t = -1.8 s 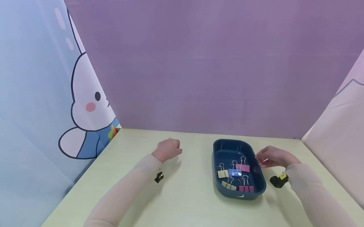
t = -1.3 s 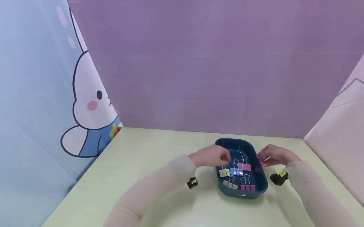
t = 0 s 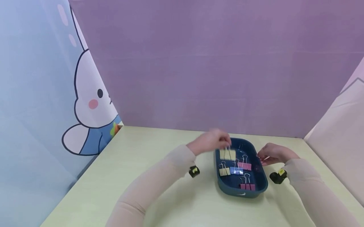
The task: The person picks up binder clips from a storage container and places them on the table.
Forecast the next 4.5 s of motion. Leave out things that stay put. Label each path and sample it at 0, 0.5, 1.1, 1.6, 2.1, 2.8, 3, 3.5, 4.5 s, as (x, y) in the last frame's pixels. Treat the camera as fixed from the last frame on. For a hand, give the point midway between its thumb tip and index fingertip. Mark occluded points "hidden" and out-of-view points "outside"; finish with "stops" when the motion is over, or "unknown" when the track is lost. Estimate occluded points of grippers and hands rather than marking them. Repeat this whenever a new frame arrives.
large yellow binder clip: (227, 154) (204, 148) (205, 159) stops
pink binder clip: (247, 187) (247, 187) (247, 187) (247, 187) (247, 187) (247, 187) (247, 187) (248, 186) (204, 137)
left hand: (229, 147) (205, 141) (207, 152) (206, 152) (206, 151) (244, 153) (251, 171) (249, 179) (206, 128)

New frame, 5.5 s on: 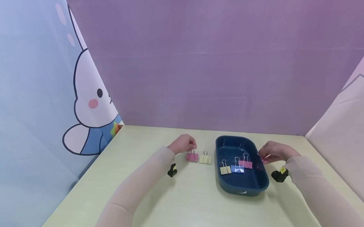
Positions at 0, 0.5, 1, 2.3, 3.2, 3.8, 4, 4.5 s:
small yellow binder clip: (226, 170) (226, 170) (226, 170) (226, 170) (226, 170) (229, 162) (228, 147) (188, 135)
left hand: (194, 148) (194, 149) (194, 148) (223, 146) (229, 162) (231, 153) (227, 139) (190, 128)

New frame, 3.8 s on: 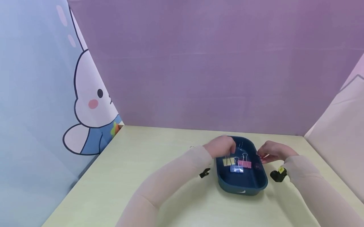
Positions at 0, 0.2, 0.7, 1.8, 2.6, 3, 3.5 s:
small yellow binder clip: (229, 161) (227, 146) (188, 135) (180, 155) stops
left hand: (230, 152) (227, 139) (189, 128) (181, 148) (181, 148) (183, 145) (202, 128)

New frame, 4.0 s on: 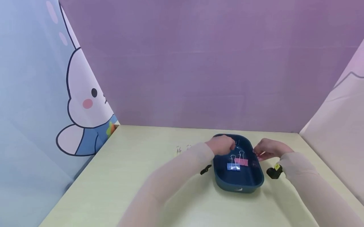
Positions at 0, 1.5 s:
blue binder clip: (234, 166) (186, 129)
left hand: (230, 150) (186, 123)

